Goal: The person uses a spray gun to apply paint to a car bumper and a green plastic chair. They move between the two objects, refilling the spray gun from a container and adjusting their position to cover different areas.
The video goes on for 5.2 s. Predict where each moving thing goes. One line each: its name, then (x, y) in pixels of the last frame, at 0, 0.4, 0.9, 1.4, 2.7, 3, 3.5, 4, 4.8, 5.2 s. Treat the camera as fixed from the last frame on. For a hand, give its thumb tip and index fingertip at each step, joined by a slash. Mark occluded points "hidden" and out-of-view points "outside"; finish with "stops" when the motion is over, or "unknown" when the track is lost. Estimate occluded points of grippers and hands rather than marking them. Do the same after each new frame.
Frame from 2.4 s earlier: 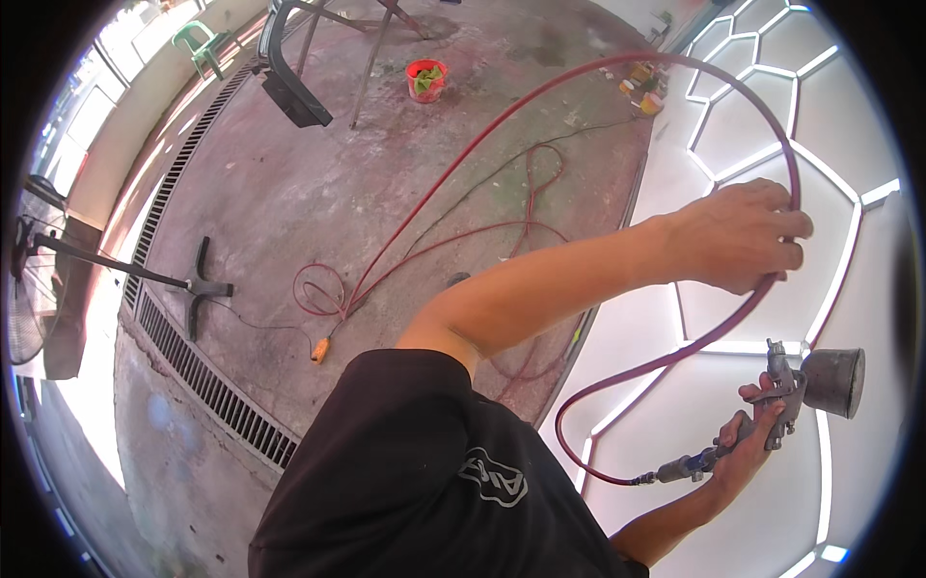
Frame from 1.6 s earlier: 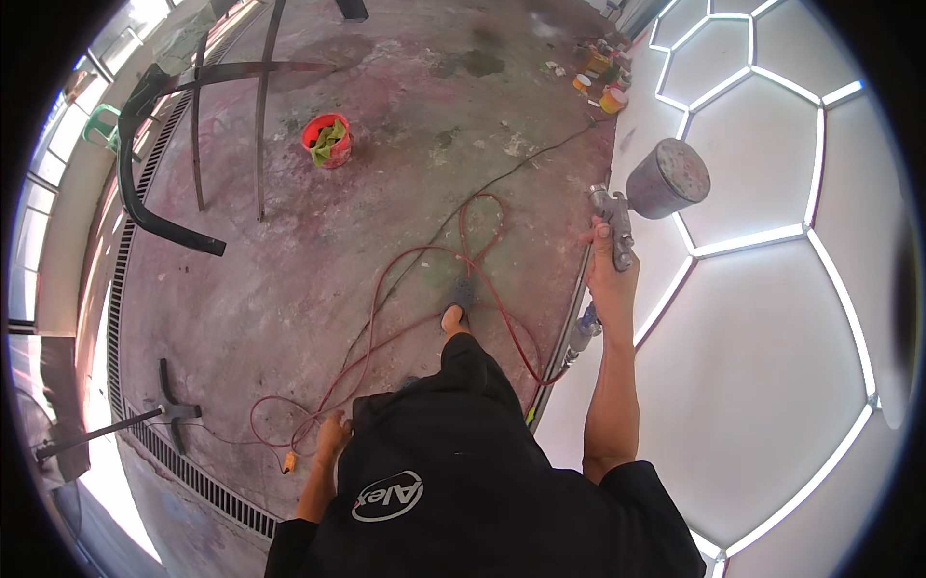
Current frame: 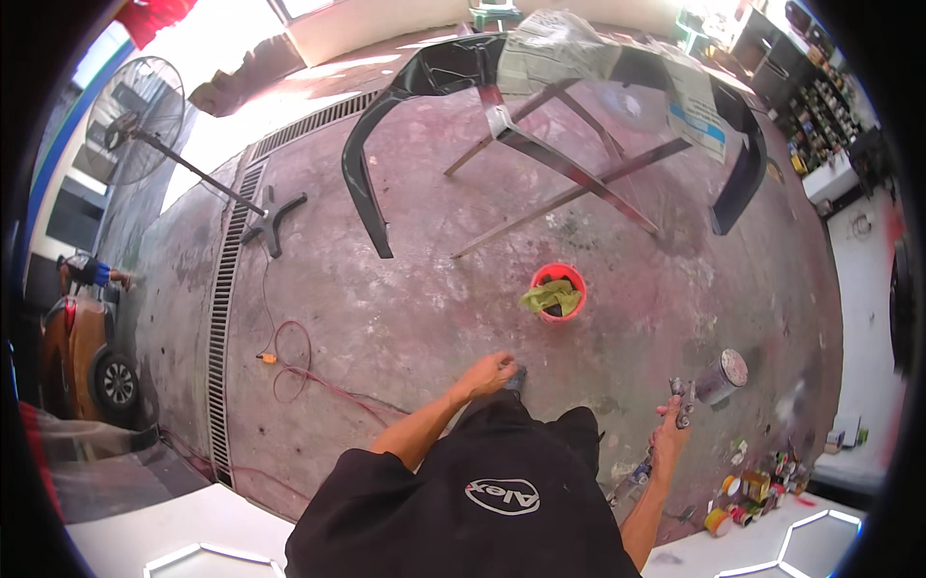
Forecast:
metal spray gun with paint cup: (687, 396) (681, 248) (665, 185) (650, 172) (643, 169) (636, 168) (639, 166) (667, 143) (674, 134) (671, 131)
red air hose: (347, 396) (379, 373) (467, 284) (446, 258) (448, 228) (441, 235) (407, 256) (440, 188) (528, 116) (499, 137)
left hand: (509, 371)/(506, 363) (652, 297)/(647, 296) (678, 238)/(680, 249) (663, 227)/(665, 234) (655, 230)/(658, 237) (650, 232)/(655, 239) (657, 229)/(660, 233) (678, 214)/(685, 218) (686, 209)/(689, 217) (686, 207)/(691, 214)
right hand: (679, 398)/(662, 414) (675, 253)/(673, 277) (659, 186)/(660, 203) (645, 175)/(646, 192) (637, 168)/(639, 186) (631, 169)/(634, 188) (632, 168)/(632, 184) (661, 141)/(658, 160) (673, 134)/(668, 147) (669, 132)/(664, 145)

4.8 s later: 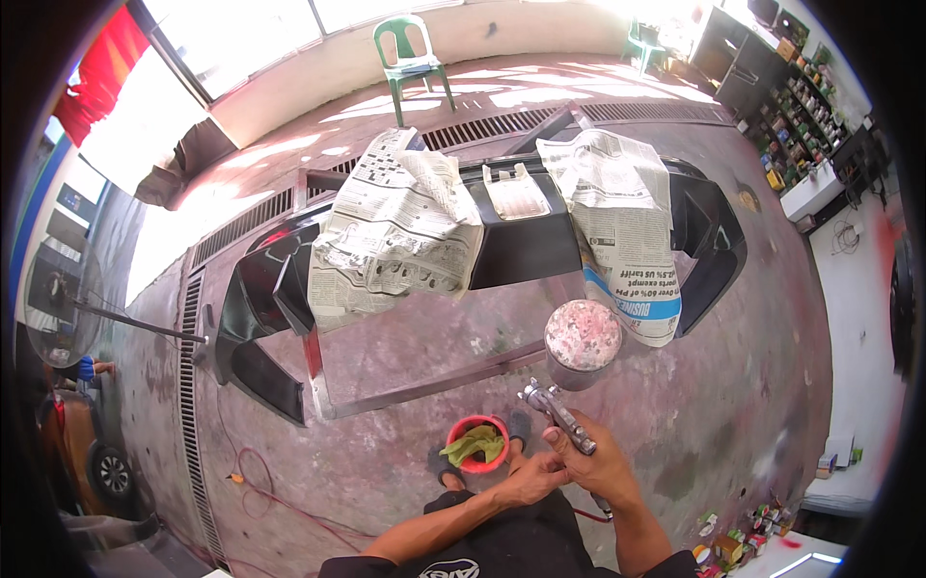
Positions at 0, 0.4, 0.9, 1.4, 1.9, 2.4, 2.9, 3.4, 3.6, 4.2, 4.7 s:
metal spray gun with paint cup: (560, 410) (550, 418) (564, 411) (555, 420) (553, 416) (539, 425) (531, 430) (527, 431) (552, 421) (600, 359) (606, 344)
red air hose: (304, 513) (287, 528) (289, 530) (291, 531) (282, 538) (275, 549) (265, 557) (281, 543) (307, 538) (396, 489) (437, 461)
left hand: (576, 472)/(585, 468) (570, 480)/(582, 476) (575, 477)/(589, 471) (571, 483)/(583, 477) (570, 478)/(585, 472) (570, 480)/(585, 470) (566, 483)/(582, 473) (556, 491)/(571, 484) (561, 487)/(578, 481) (584, 445)/(596, 438) (587, 427)/(596, 420)
right hand: (548, 433)/(550, 424) (536, 442)/(538, 434) (547, 433)/(549, 426) (540, 441)/(541, 434) (538, 440)/(539, 430) (526, 448)/(530, 436) (514, 457)/(522, 442) (512, 452)/(520, 444) (532, 444)/(535, 428) (579, 375)/(574, 383) (582, 354)/(582, 368)

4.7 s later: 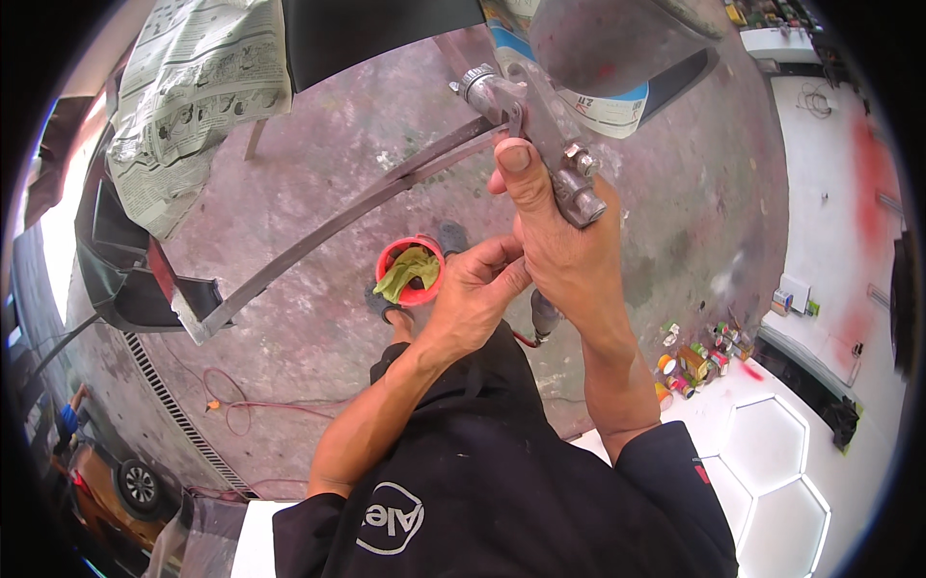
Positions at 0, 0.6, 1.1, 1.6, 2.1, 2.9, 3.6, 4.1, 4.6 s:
metal spray gun with paint cup: (547, 127) (551, 123) (574, 108) (517, 121) (495, 113) (614, 102) (449, 134) (622, 81) (410, 114)
red air hose: (289, 407) (298, 397) (513, 311) (494, 321) (459, 344) (503, 343) (457, 367) (500, 357) (434, 377)
left hand: (532, 262)/(544, 248) (483, 284)/(489, 269) (423, 323)/(426, 315) stops
right hand: (500, 147)/(506, 173) (517, 131)/(505, 163) (548, 111)/(530, 157) (459, 159)/(476, 167) (436, 160)/(457, 178) (566, 111)/(557, 132) (398, 184)/(415, 182) (570, 100)/(556, 134) (357, 160)/(382, 163)

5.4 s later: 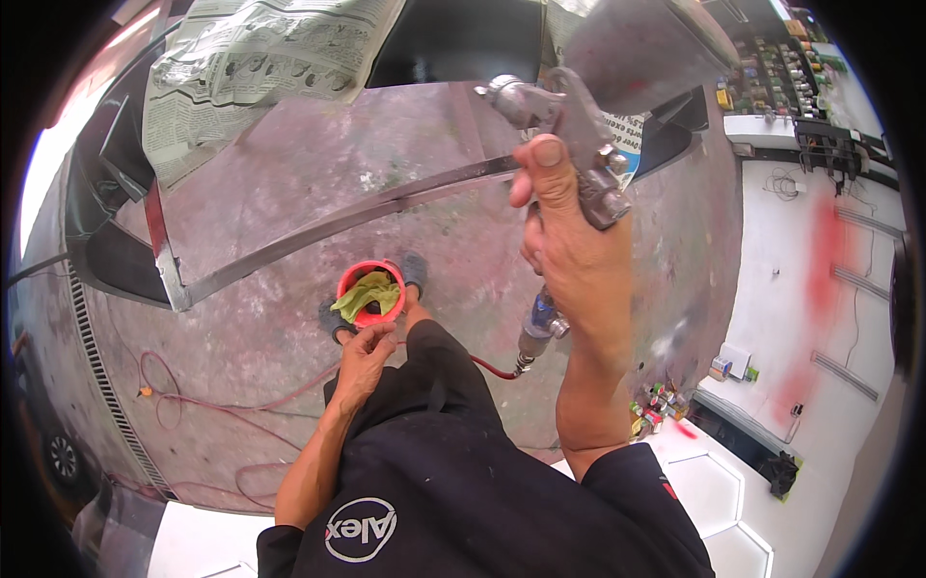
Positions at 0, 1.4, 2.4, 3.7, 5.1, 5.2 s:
metal spray gun with paint cup: (582, 127) (534, 105) (535, 92) (646, 83) (698, 26) (707, 30)
red air hose: (486, 366) (477, 364) (489, 361) (544, 354) (589, 363) (590, 359)
left hand: (395, 337)/(395, 327) (387, 332)/(389, 322) (387, 329)/(388, 318) (394, 315)/(395, 306) stops
right hand: (543, 138)/(520, 152) (493, 121)/(474, 143) (497, 102)/(477, 127) (612, 85)/(580, 120) (677, 7)/(643, 61) (685, 15)/(651, 65)

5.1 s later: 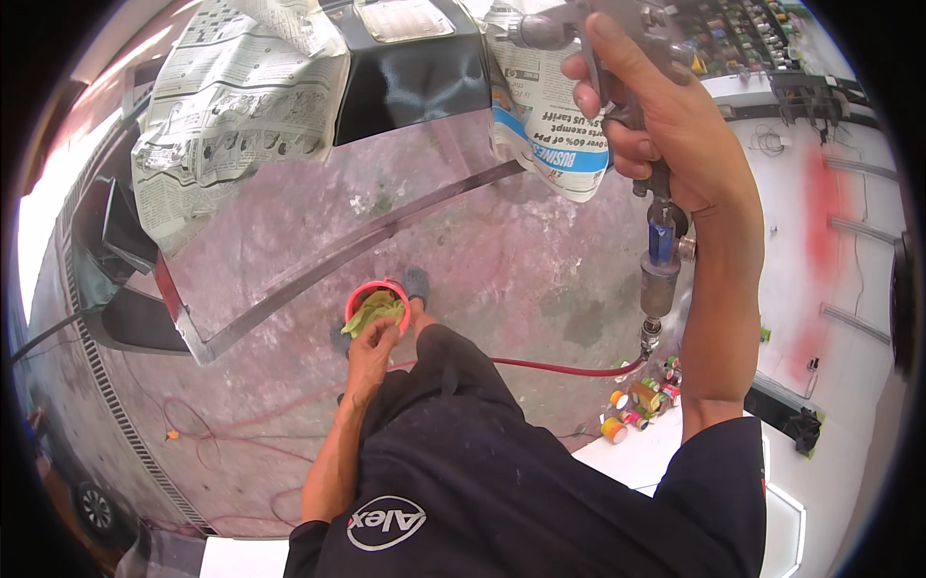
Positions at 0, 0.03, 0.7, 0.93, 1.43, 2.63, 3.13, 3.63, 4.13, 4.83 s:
metal spray gun with paint cup: (622, 32) (633, 32) (665, 51) (642, 39) outside outside (506, 149) (630, 165) (530, 254) (449, 430)
red air hose: (550, 368) (551, 365) (572, 377) (572, 376) (555, 375) (530, 392) (495, 360) (516, 381) (474, 396) (228, 490)
left hand: (394, 329)/(396, 322) (394, 326)/(396, 320) (389, 325)/(391, 318) (388, 328)/(387, 320) (387, 330)/(386, 322) (386, 336)/(388, 329) (381, 338)/(382, 330) (385, 344)/(384, 336) (374, 362)/(370, 352) (347, 422)/(347, 401)
right hand: (594, 21)/(574, 77) (605, 26)/(584, 78) (650, 45)/(614, 92) (612, 31)/(586, 82) outside/(477, 61) (411, 27)/(456, 86) (471, 186)/(459, 169) (599, 186)/(572, 190) (517, 278)/(501, 273) (433, 449)/(439, 432)

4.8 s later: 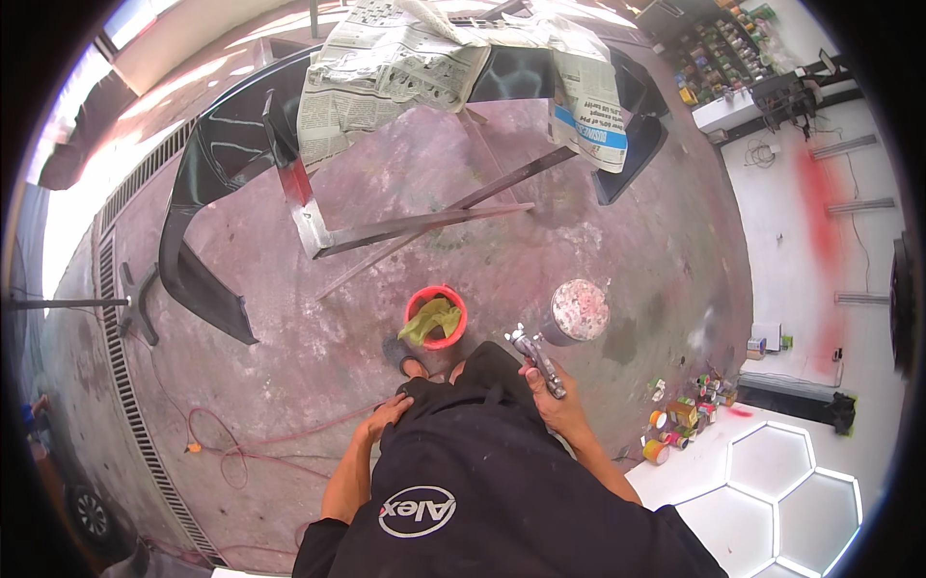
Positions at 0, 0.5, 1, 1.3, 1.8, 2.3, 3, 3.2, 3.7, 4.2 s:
metal spray gun with paint cup: (543, 354) (505, 407) (467, 437) (446, 422) (388, 430) (322, 458) (155, 391) (129, 341) (153, 141) (198, 47)
red air hose: (282, 436) (301, 476) (379, 441) (335, 430) (220, 465) (163, 403) (154, 343) (133, 304) (95, 188) (161, 50)
left hand: (413, 408)/(410, 393) (368, 437)/(368, 427) (322, 481)/(327, 479) (285, 489)/(285, 486) (254, 514)/(257, 507) (168, 444)/(174, 444) (121, 290)/(126, 293) (115, 257)/(120, 260) (121, 199)/(125, 207) (150, 135)/(151, 144)
right hand: (531, 369)/(529, 367) (495, 425)/(498, 411) (455, 451)/(462, 438) (429, 433)/(437, 431) (366, 428)/(375, 436) (311, 441)/(306, 453) (151, 380)/(161, 384) (124, 329)/(134, 335) (141, 143)/(152, 153) (190, 47)/(196, 58)

